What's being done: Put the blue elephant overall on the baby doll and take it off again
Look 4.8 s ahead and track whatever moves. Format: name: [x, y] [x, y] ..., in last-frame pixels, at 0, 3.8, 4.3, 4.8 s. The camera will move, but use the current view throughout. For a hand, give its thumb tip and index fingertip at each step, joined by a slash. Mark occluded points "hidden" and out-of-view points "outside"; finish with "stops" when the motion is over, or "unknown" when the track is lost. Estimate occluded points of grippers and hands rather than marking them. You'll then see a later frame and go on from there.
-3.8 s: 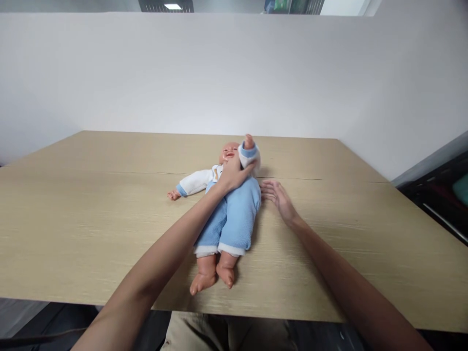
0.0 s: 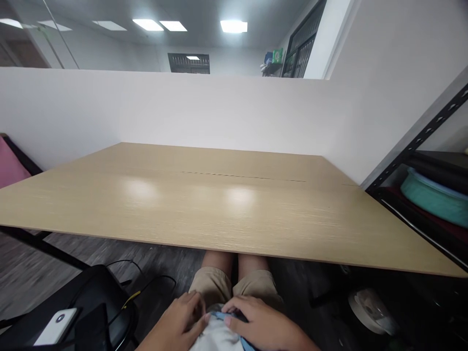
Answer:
baby doll in white clothes: [217, 337] hidden hidden [243, 205]

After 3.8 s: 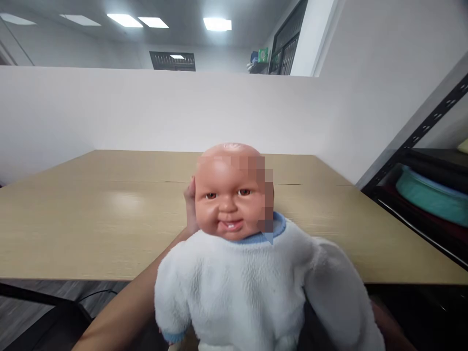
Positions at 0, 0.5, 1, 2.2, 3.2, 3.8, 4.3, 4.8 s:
baby doll in white clothes: hidden hidden [236, 214] [232, 200] stops
blue elephant overall: hidden hidden hidden hidden hidden [253, 313] [253, 313] [262, 320]

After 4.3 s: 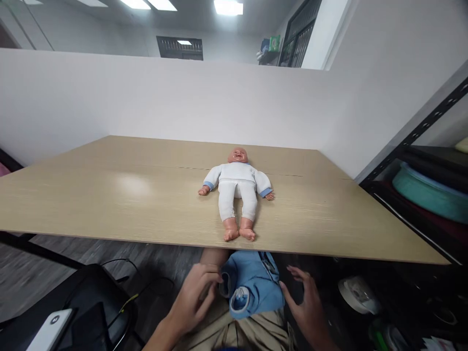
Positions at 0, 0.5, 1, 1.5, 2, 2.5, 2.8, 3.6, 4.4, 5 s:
blue elephant overall: [252, 283] [258, 287] [252, 297] [248, 207] [241, 165] [245, 168] [240, 173] [241, 182] [247, 175] [247, 173]
left hand: [213, 282]/[222, 280] [253, 269]/[255, 258] [248, 288]/[243, 265] [230, 166]/[231, 178] [240, 133]/[239, 135] [242, 151]/[237, 146] [240, 147]/[233, 142] [238, 153]/[239, 156] [236, 156]/[241, 158] [235, 166]/[239, 161]
right hand: [285, 284]/[290, 271] [271, 274]/[269, 269] [257, 280]/[260, 273] [257, 173]/[255, 147] [251, 141]/[253, 142] [262, 135]/[259, 132] [260, 166]/[253, 155] [254, 182]/[244, 173] [262, 187]/[239, 172] [260, 183]/[238, 173]

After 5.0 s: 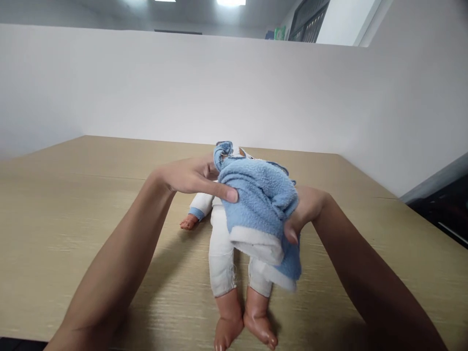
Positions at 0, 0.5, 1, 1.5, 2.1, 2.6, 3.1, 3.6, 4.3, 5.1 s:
blue elephant overall: [257, 210] [256, 194] [261, 283] [245, 292] [245, 283] [232, 294] [233, 261] [239, 269] [251, 273] [258, 268]
left hand: [234, 211]/[242, 191] [244, 210]/[248, 198] [258, 312]/[252, 271] [232, 292]/[226, 255] [221, 281]/[222, 258] [212, 302]/[215, 290] [209, 265]/[208, 244] [198, 268]/[205, 234] [244, 256]/[235, 245] [249, 256]/[264, 247]
right hand: [288, 246]/[241, 210] [276, 218]/[260, 207] [263, 285]/[248, 257] [257, 292]/[247, 275] [247, 274]/[249, 272] [234, 288]/[231, 264] [240, 271]/[237, 257] [253, 258]/[248, 243] [273, 253]/[267, 236] [281, 280]/[261, 263]

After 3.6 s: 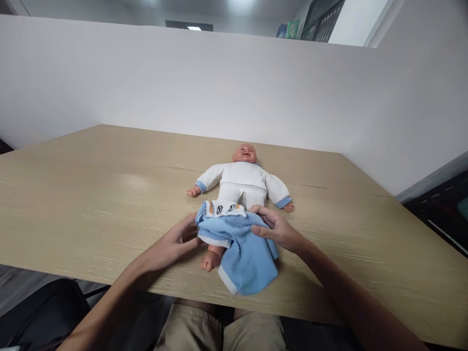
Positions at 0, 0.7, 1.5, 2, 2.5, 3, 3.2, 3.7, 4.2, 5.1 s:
blue elephant overall: [240, 240] [249, 241] [256, 239] [257, 237] [254, 226] [254, 228] [255, 224] [254, 221] [257, 225] [253, 248]
left hand: [206, 237]/[211, 213] [245, 225]/[238, 220] [249, 227]/[262, 223] [249, 230]/[262, 225] [238, 238]/[270, 224] [250, 236]/[271, 224] [256, 232]/[274, 220] [249, 228]/[271, 215] [258, 226]/[274, 221] [257, 249]/[264, 231]
right hand: [252, 230]/[249, 221] [269, 227]/[265, 216] [274, 248]/[259, 238] [271, 226]/[259, 230] [275, 217]/[271, 230] [296, 256]/[279, 240] [292, 238]/[271, 229] [281, 218]/[269, 206] [299, 251]/[276, 237] [263, 260]/[270, 249]

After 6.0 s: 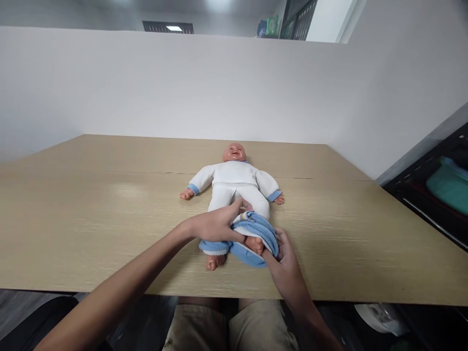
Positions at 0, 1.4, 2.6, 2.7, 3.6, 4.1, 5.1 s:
blue elephant overall: [247, 238] [237, 221] [234, 210] stops
left hand: [250, 243]/[253, 215] [208, 218]/[209, 212] [213, 187]/[216, 188] [214, 186]/[220, 184] [212, 188]/[214, 190] [215, 187]/[219, 188] [211, 186]/[210, 190]
right hand: [258, 245]/[264, 232] [257, 199]/[256, 202] [258, 186]/[254, 187] [258, 185]/[254, 184] [259, 189]/[253, 190] [257, 188]/[254, 182] [255, 191]/[258, 196]

